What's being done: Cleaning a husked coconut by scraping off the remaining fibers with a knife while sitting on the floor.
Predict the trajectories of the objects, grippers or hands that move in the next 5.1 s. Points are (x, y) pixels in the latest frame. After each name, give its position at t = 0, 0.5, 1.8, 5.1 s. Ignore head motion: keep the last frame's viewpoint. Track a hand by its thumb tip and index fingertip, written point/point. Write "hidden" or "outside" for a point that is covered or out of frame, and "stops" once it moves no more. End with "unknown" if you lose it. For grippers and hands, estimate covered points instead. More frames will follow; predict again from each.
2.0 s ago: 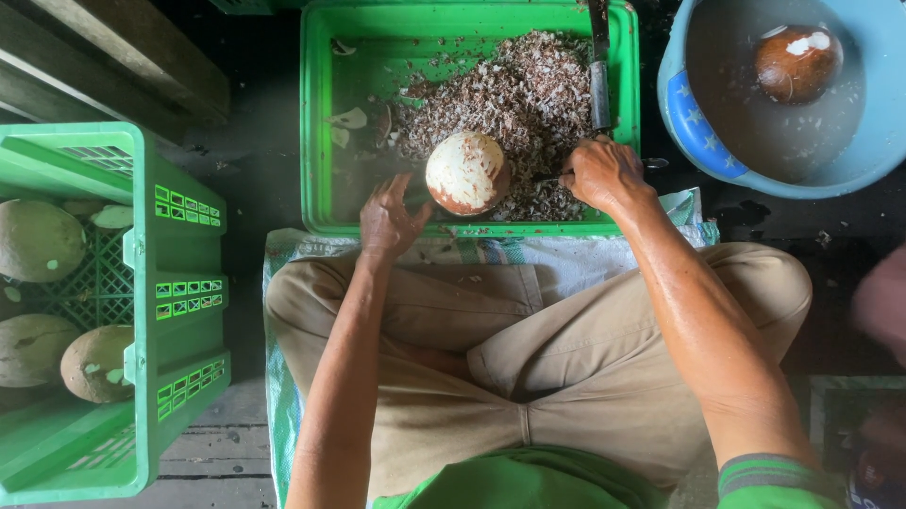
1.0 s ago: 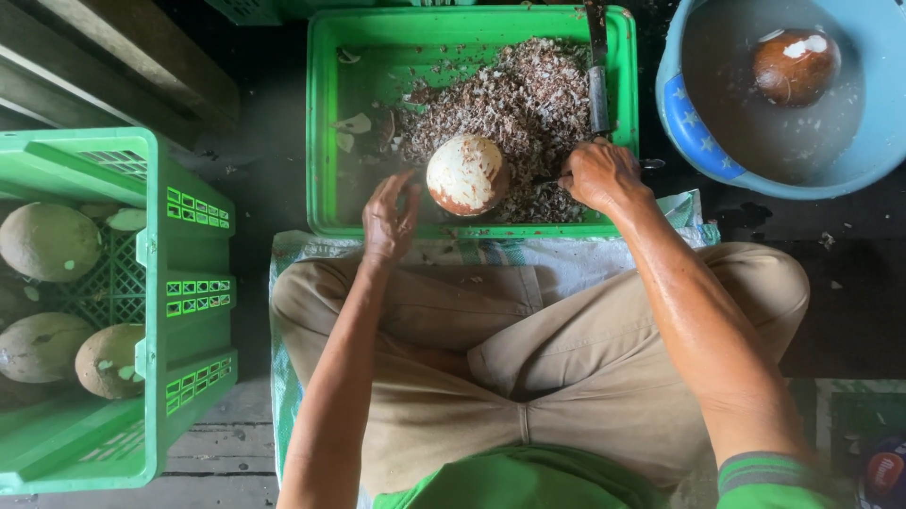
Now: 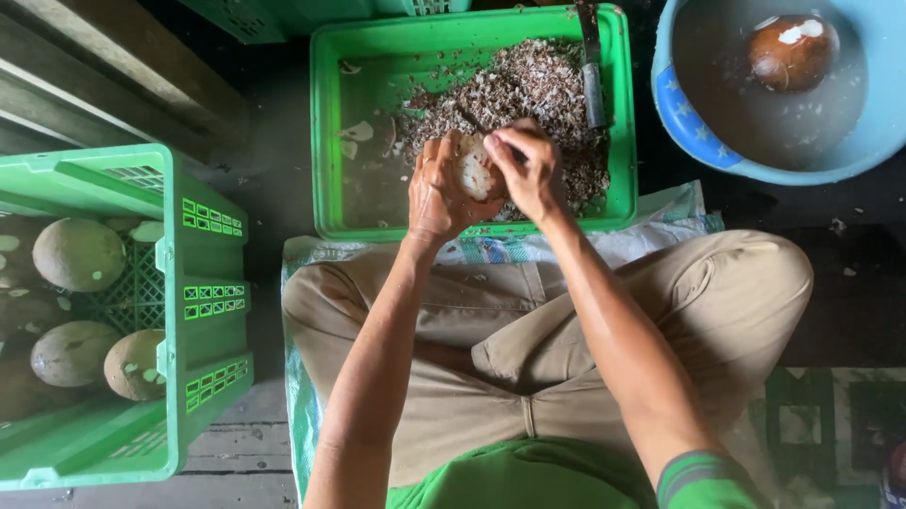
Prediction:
small dark metal peeling knife: hidden hidden (486, 144) (519, 128)
left hand: (495, 207)/(458, 133) (501, 204)/(461, 135) (496, 217)/(460, 143) outside/(198, 486)
right hand: (484, 140)/(486, 141) (475, 146)/(477, 146) (487, 142)/(486, 144) (522, 139)/(512, 136)

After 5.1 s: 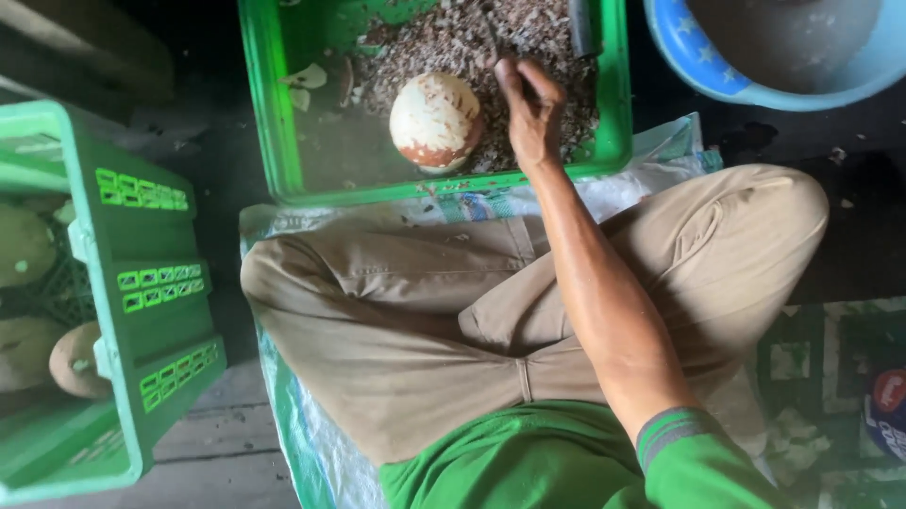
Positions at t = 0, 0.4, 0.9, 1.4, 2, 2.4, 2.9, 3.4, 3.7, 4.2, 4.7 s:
partly peeled white coconut: (436, 123) (436, 123) (436, 112) (452, 103) (452, 104) (447, 105) (448, 105) (450, 101) (457, 110) (468, 111) (459, 102)
small dark metal peeling knife: (498, 54) (520, 35) (522, 33) (493, 42) (459, 53) (445, 56) (453, 60) (479, 69) (472, 60) (466, 64) hidden
left hand: outside/(190, 466) (258, 376)/(228, 323) (466, 179)/(444, 45) (486, 119)/(429, 43) (483, 125)/(428, 49) (480, 126)/(432, 58) (484, 133)/(433, 70) (484, 113)/(426, 56) (484, 138)/(439, 64) (491, 140)/(461, 74) (489, 140)/(442, 53)
right hand: (502, 68)/(491, 65) (529, 17)/(515, 17) (529, 44)/(520, 54) (462, 63)/(463, 74) (470, 58)/(471, 63) (453, 66)/(457, 65) (458, 69)/(459, 69) (472, 78)/(471, 71) (499, 81)/(490, 65) (465, 73)/(456, 66) (496, 79)/(489, 79)

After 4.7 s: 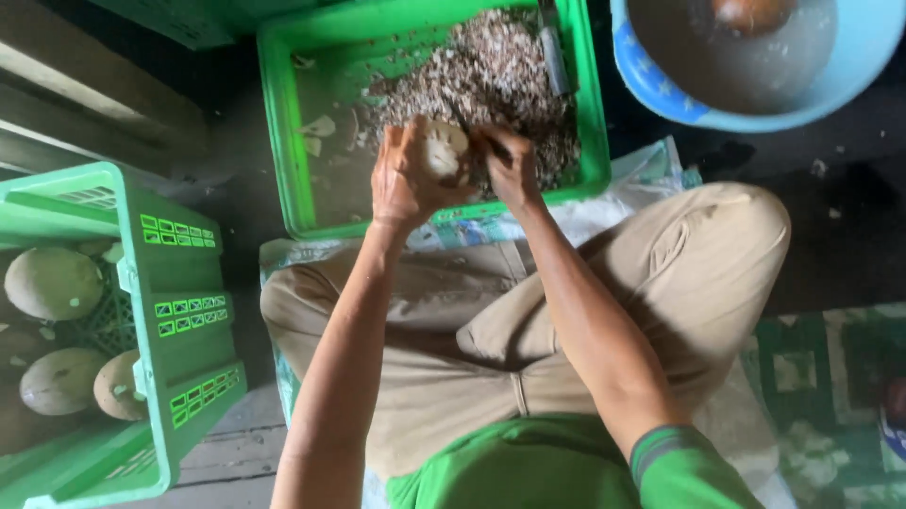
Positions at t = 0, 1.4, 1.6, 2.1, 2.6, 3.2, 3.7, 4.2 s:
small dark metal peeling knife: hidden (431, 149) (453, 131) (492, 124) (462, 139) (424, 158) (428, 143) (435, 139)
left hand: (470, 186)/(424, 116) (459, 170)/(420, 129) (461, 173)/(416, 127) (482, 186)/(414, 116) (466, 187)/(423, 127) (467, 175)/(436, 137) (467, 171)/(432, 125) (466, 166)/(429, 128)
right hand: (473, 134)/(467, 135) (435, 152)/(433, 148) (452, 145)/(449, 139) (487, 133)/(483, 138) (446, 126)/(449, 133) (422, 160)/(427, 155) (434, 151)/(436, 146) (434, 143)/(433, 140)

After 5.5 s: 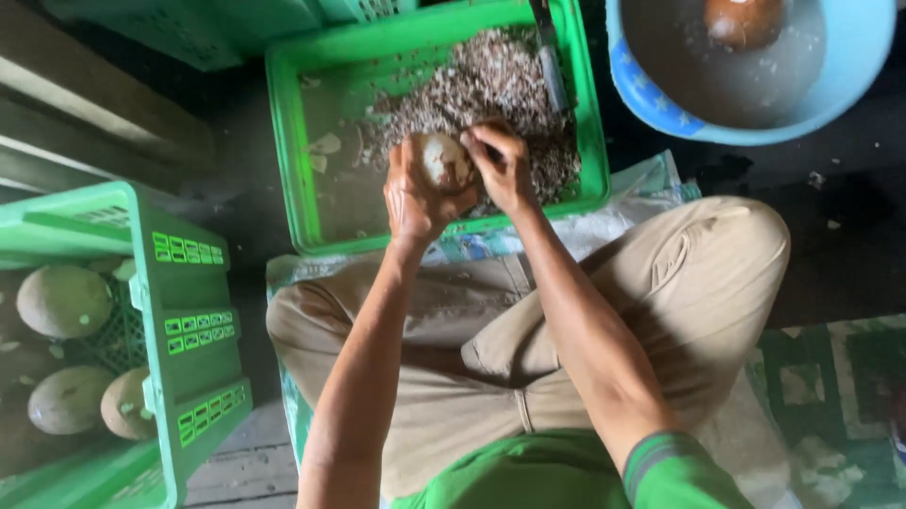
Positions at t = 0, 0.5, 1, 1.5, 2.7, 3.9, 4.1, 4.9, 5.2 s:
partly peeled white coconut: (446, 165) (439, 165) (440, 163) (440, 171) (433, 166) (439, 159) (427, 163) (440, 167) (438, 163)
small dark metal peeling knife: (469, 134) (455, 134) (442, 135) (482, 129) (436, 123) (485, 115) (421, 152) (436, 139) (459, 127)
left hand: (479, 192)/(428, 141) (476, 190)/(422, 138) (480, 191)/(428, 139) (466, 205)/(430, 125) (460, 195)/(422, 123) (472, 194)/(414, 126) (469, 185)/(423, 124) (473, 182)/(432, 125) (465, 182)/(420, 125)
right hand: (458, 135)/(460, 135) (470, 140)/(461, 147) (444, 144)/(442, 140) (483, 143)/(474, 138) (439, 127)/(439, 129) (482, 123)/(476, 124) (427, 156)/(426, 153) (437, 140)/(435, 141) (443, 140)/(445, 138)

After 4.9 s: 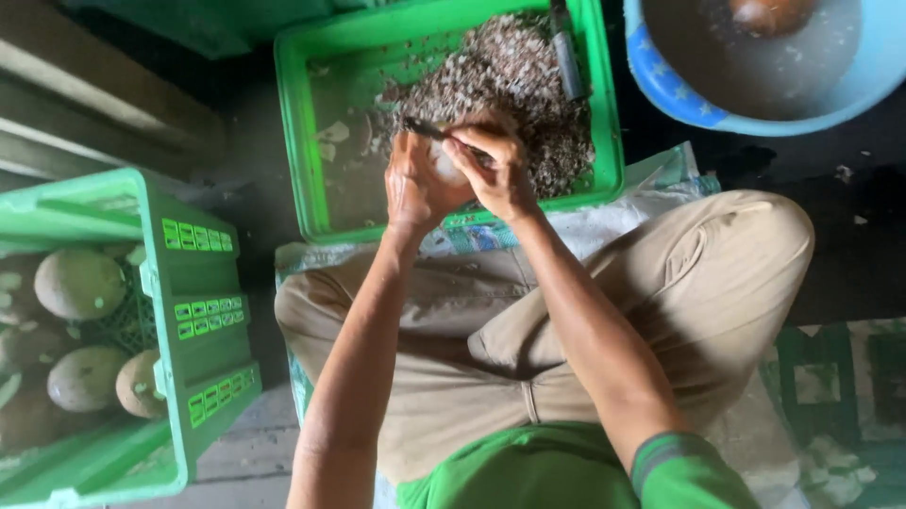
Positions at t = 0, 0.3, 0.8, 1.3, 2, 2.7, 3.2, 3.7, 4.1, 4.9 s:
small dark metal peeling knife: (440, 136) (463, 124) (498, 106) (474, 121) (440, 141) (445, 115) (457, 123) (465, 125) (446, 117) (495, 115)
left hand: (478, 179)/(437, 122) (470, 179)/(425, 122) (486, 186)/(408, 104) (466, 187)/(424, 121) (462, 167)/(421, 123) (464, 182)/(422, 112) (467, 180)/(429, 124) (470, 175)/(423, 119) (476, 175)/(427, 129) (465, 210)/(428, 93)
right hand: (441, 137)/(439, 138) (446, 137)/(449, 135) (504, 119)/(493, 124) (445, 145)/(443, 140) (440, 145)/(437, 140) (450, 124)/(449, 123) (452, 125)/(455, 122) (465, 130)/(460, 128) (448, 126)/(449, 124) (497, 127)/(495, 121)

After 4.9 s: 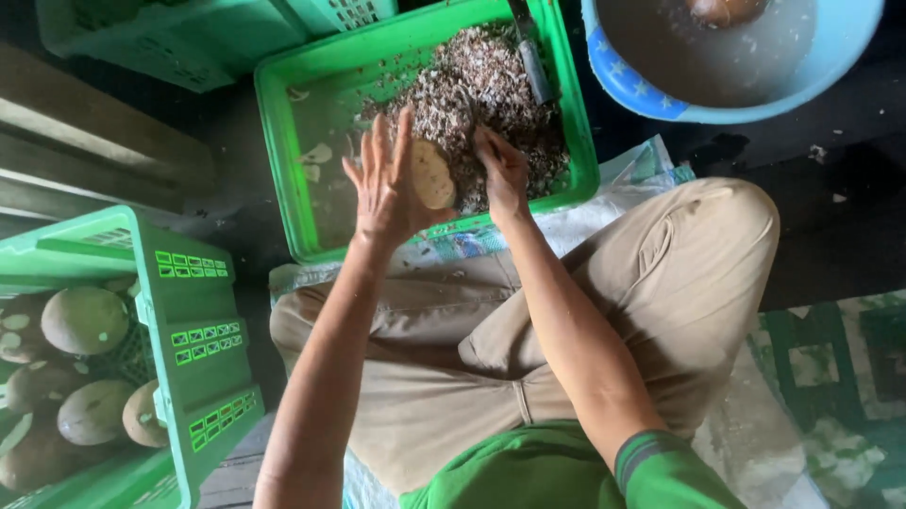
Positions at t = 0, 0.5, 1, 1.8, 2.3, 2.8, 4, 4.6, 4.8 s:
small dark metal peeling knife: (476, 122) (477, 122) (425, 124) (440, 128) (467, 129) (429, 130) (438, 128) (491, 95) (489, 92)
left hand: (451, 216)/(405, 104) (459, 198)/(406, 139) (456, 189)/(414, 134) (461, 187)/(406, 137) (469, 201)/(407, 120) (467, 194)/(418, 143) (463, 195)/(408, 142) (393, 162)/(373, 148) (350, 166)/(346, 158)
right hand: (478, 133)/(476, 128) (478, 129)/(476, 126) (431, 131)/(430, 129) (437, 136)/(435, 131) (463, 135)/(458, 136) (432, 137)/(432, 138) (439, 134)/(440, 136) (490, 99)/(500, 99) (491, 91)/(492, 91)

